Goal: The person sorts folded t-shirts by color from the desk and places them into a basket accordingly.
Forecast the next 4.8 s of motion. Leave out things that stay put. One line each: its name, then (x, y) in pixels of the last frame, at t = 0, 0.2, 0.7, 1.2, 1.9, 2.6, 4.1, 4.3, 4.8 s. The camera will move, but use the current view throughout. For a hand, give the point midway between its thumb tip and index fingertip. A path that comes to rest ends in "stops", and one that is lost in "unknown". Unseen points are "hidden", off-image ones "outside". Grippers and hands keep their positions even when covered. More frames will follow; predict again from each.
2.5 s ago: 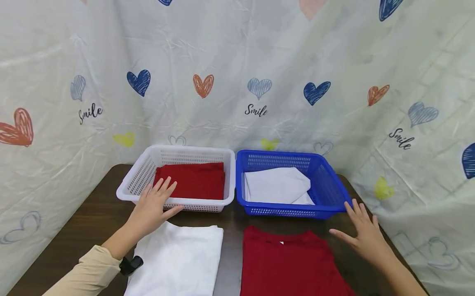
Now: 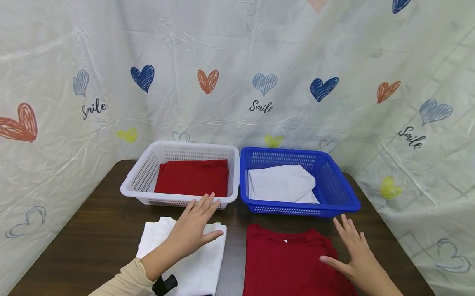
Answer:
left hand: (227, 217) (229, 220) (239, 230) (251, 241) (256, 245) (254, 250) (255, 256) stops
right hand: (334, 237) (333, 239) (333, 245) (332, 252) (334, 261) (337, 265) (343, 269) (342, 270) (338, 270)

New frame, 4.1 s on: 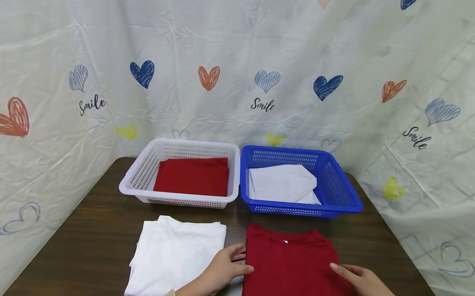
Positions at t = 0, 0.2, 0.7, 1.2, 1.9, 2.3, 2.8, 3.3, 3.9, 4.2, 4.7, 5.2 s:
left hand: (255, 257) (256, 258) (258, 257) (260, 257) (266, 256) (271, 258) (272, 257) (271, 258) (269, 254) (268, 252) (267, 250) (265, 247)
right hand: (344, 271) (343, 272) (339, 272) (335, 273) (336, 274) (334, 273) (332, 276) (332, 274) (333, 271) (332, 269) (334, 266) (335, 260)

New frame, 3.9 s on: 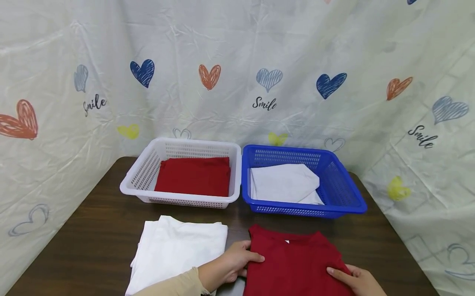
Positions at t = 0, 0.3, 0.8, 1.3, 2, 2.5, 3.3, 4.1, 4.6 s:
folded red t-shirt: (297, 267) (295, 266) (295, 265) (294, 263) (294, 263) (291, 259) (285, 255) (281, 248) (277, 243)
left hand: (271, 255) (270, 253) (268, 251) (267, 249) (264, 250) (260, 245) (254, 237) (249, 228) (246, 221)
right hand: (336, 272) (335, 271) (337, 268) (338, 262) (340, 260) (334, 256) (328, 247) (325, 238) (323, 230)

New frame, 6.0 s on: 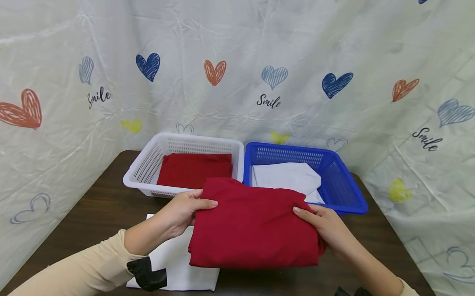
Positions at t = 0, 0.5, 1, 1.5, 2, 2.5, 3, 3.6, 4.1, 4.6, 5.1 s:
folded red t-shirt: (255, 222) (245, 213) (238, 204) (234, 198) (226, 182) (223, 173) (216, 159) (206, 144) (201, 137) (192, 133) (191, 143)
left hand: (222, 198) (213, 190) (207, 182) (202, 176) (195, 161) (193, 154) (187, 138) (178, 124) (173, 116) (165, 113) (164, 121)
right hand: (299, 210) (289, 202) (283, 193) (280, 185) (272, 172) (267, 161) (260, 148) (250, 137) (243, 130) (233, 130) (230, 137)

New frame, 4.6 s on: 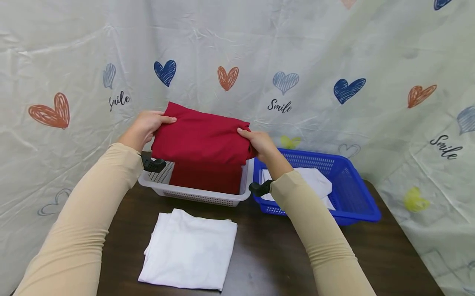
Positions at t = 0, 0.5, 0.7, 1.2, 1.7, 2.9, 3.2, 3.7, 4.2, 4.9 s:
folded red t-shirt: (204, 136) (203, 144) (203, 148) (204, 157) (204, 162) (204, 169) (205, 170) stops
left hand: (179, 116) (178, 124) (180, 129) (182, 138) (183, 143) (185, 154) (186, 155) (186, 156) (187, 160) (183, 162)
right hand: (244, 133) (241, 140) (241, 144) (243, 150) (240, 156) (238, 164) stops

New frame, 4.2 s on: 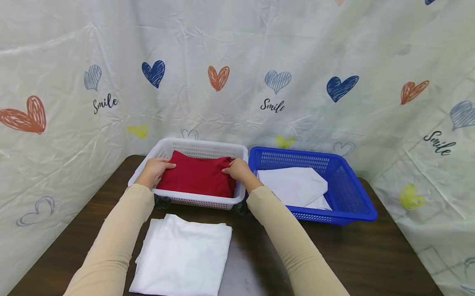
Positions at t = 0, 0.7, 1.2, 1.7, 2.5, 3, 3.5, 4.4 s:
left hand: (179, 162) (175, 165) (171, 163) (165, 159) (154, 172) (146, 185) (141, 200) (144, 215)
right hand: (232, 169) (232, 169) (235, 167) (243, 166) (242, 183) (243, 196) (244, 214) (244, 240)

